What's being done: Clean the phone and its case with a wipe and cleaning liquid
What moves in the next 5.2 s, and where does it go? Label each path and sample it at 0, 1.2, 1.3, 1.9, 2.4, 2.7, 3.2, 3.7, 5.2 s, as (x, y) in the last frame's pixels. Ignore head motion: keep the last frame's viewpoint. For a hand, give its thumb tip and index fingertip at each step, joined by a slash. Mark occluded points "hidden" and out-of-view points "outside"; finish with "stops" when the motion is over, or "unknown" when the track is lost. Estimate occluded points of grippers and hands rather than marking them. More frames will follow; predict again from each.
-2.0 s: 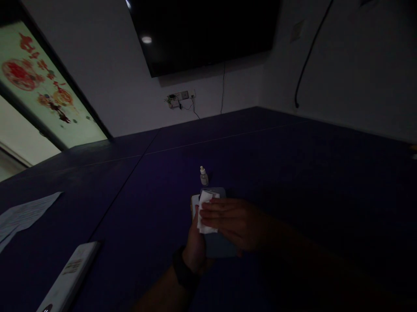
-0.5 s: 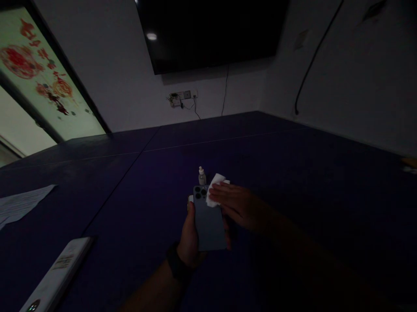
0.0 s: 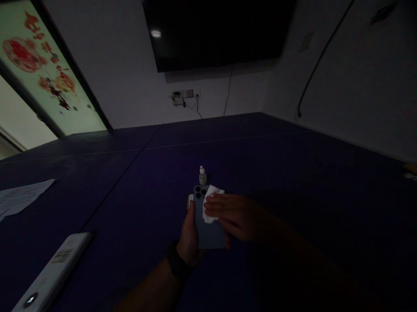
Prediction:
blue smartphone: (209, 218) (210, 219) (208, 218) (207, 219) (203, 213) (204, 214) (204, 216) (200, 210) (195, 207)
white wipe: (212, 204) (209, 198) (203, 216) (203, 219) (210, 209) (211, 210) (208, 212) (198, 225) (209, 203)
left hand: (194, 199)/(220, 205) (193, 200)/(218, 202) (193, 201)/(216, 204) (192, 202)/(216, 205) (188, 200)/(213, 200) (188, 199)/(215, 200) (188, 200)/(215, 199) (186, 198)/(212, 204) (179, 196)/(203, 194)
right hand: (220, 213)/(205, 209) (214, 218)/(198, 213) (214, 228)/(200, 223) (214, 228)/(200, 225) (215, 222)/(200, 219) (217, 223)/(203, 220) (218, 220)/(204, 219) (210, 238)/(193, 235) (217, 224)/(202, 220)

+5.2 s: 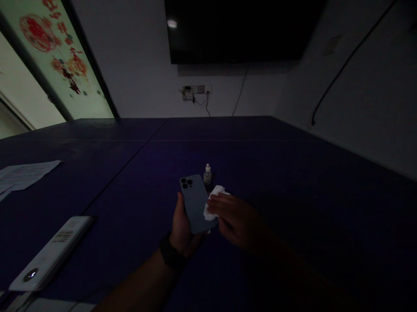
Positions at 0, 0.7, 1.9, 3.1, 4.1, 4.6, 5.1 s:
blue smartphone: (197, 204) (195, 205) (176, 191) (176, 193) (196, 207) (200, 208) (204, 205)
patterned phone case: (192, 196) (192, 196) (192, 196) hidden (198, 207) (201, 208) (203, 206)
white wipe: (214, 202) (208, 221) (237, 199) (248, 205) stops
left hand: (182, 192)/(207, 192) (182, 193)/(208, 195) (164, 178)/(190, 180) (166, 180)/(190, 189) (186, 192)/(206, 193) (190, 194)/(209, 196) (197, 199)/(203, 191)
right hand: (219, 224)/(204, 218) (219, 231)/(204, 228) (236, 195)/(238, 194) unknown

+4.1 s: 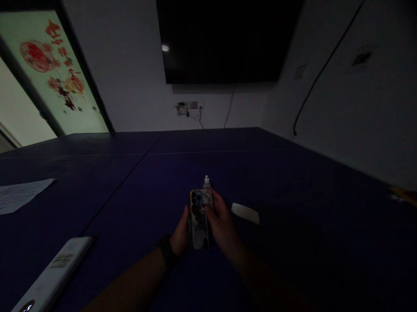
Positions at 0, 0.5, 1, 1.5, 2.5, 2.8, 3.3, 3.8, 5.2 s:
blue smartphone: (199, 219) (203, 220) (207, 216) (208, 213) (207, 216) (205, 216) (204, 217) (201, 221) (204, 217)
patterned phone case: (202, 218) (205, 220) (208, 217) (209, 213) (209, 216) (207, 216) (206, 217) (202, 221) (206, 216)
left hand: (189, 205)/(208, 205) (194, 207)/(210, 207) (201, 210)/(205, 203) (200, 226)/(205, 202) (199, 214)/(203, 211) (196, 211)/(199, 209) (198, 215)/(200, 210) (193, 207)/(192, 202) (201, 222)/(205, 208)
right hand: (205, 205)/(208, 190) (206, 206)/(210, 191) (209, 204)/(215, 190) (215, 206)/(213, 205) (211, 204)/(209, 198) (212, 200)/(205, 203) (205, 213)/(199, 213) (201, 213)/(199, 211) (211, 214)/(202, 207)

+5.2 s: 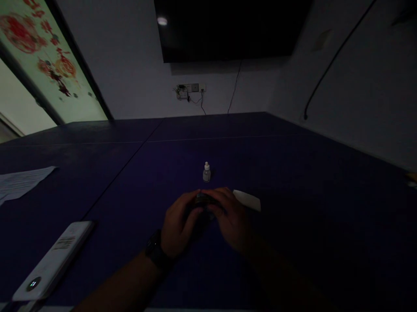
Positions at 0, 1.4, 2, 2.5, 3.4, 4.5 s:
blue smartphone: (203, 204) (200, 202) (196, 216) (196, 209) (208, 200) (203, 205)
patterned phone case: (203, 204) (200, 202) (196, 216) (196, 209) (208, 200) (203, 205)
left hand: (200, 209)/(203, 194) (190, 210)/(188, 205) (200, 218)/(202, 213) (182, 197)/(185, 197) (202, 206)/(205, 192) (193, 199)/(192, 199)
right hand: (209, 201)/(200, 193) (203, 202)/(210, 196) (201, 213)/(204, 214) (198, 208)/(199, 210) (211, 193)/(209, 188) (205, 197)/(204, 190)

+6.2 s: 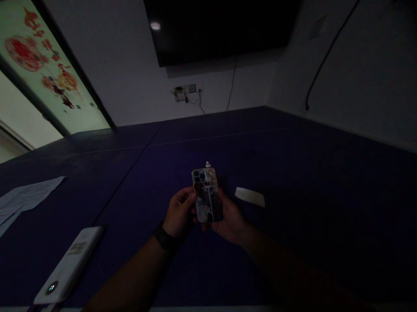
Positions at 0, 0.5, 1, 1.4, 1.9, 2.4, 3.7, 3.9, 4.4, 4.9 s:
blue smartphone: (207, 195) (200, 195) (196, 200) (198, 203) (201, 205) (202, 206) (208, 217) stops
patterned phone case: (207, 195) (200, 195) (196, 200) (198, 203) (201, 205) (202, 206) (208, 217) stops
white wipe: (250, 197) (250, 197) (250, 197) (250, 197) (250, 197) (250, 197) (250, 197) (250, 197) (250, 197) (238, 196)
left hand: (198, 194)/(199, 191) (189, 197)/(204, 190) (182, 188)/(203, 189) (184, 189)/(205, 191) (189, 189)/(204, 194) (191, 190)/(206, 193) (201, 202)/(200, 209) (197, 199)/(197, 204) (188, 197)/(187, 185) (188, 192)/(187, 181)
right hand: (218, 186)/(196, 200) (195, 213)/(204, 189) (194, 213)/(201, 193) (199, 208)/(200, 198) (208, 196)/(207, 200) (210, 199)/(210, 203) (215, 207)/(217, 211) (218, 204)/(219, 208) (226, 191)/(224, 181) (233, 182)/(231, 181)

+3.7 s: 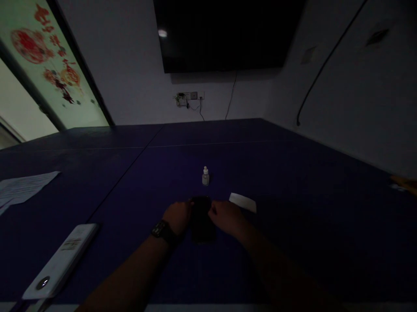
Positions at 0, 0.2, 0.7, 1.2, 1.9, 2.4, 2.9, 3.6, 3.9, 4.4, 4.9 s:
white wipe: (243, 203) (243, 203) (243, 203) (232, 200) (221, 185) stops
left hand: (196, 205)/(195, 211) (193, 202)/(192, 206) (183, 200)/(183, 188) (184, 195)/(184, 184) (183, 194)/(184, 185) (179, 188)/(178, 181) (182, 186)/(180, 176) (180, 186)/(180, 177) stops
right hand: (210, 210)/(211, 214) (212, 208)/(213, 212) (220, 196)/(219, 186) (227, 188)/(226, 187) (219, 178)/(220, 177) (233, 176)/(235, 172) (231, 179)/(233, 171) (232, 183)/(233, 174) stops

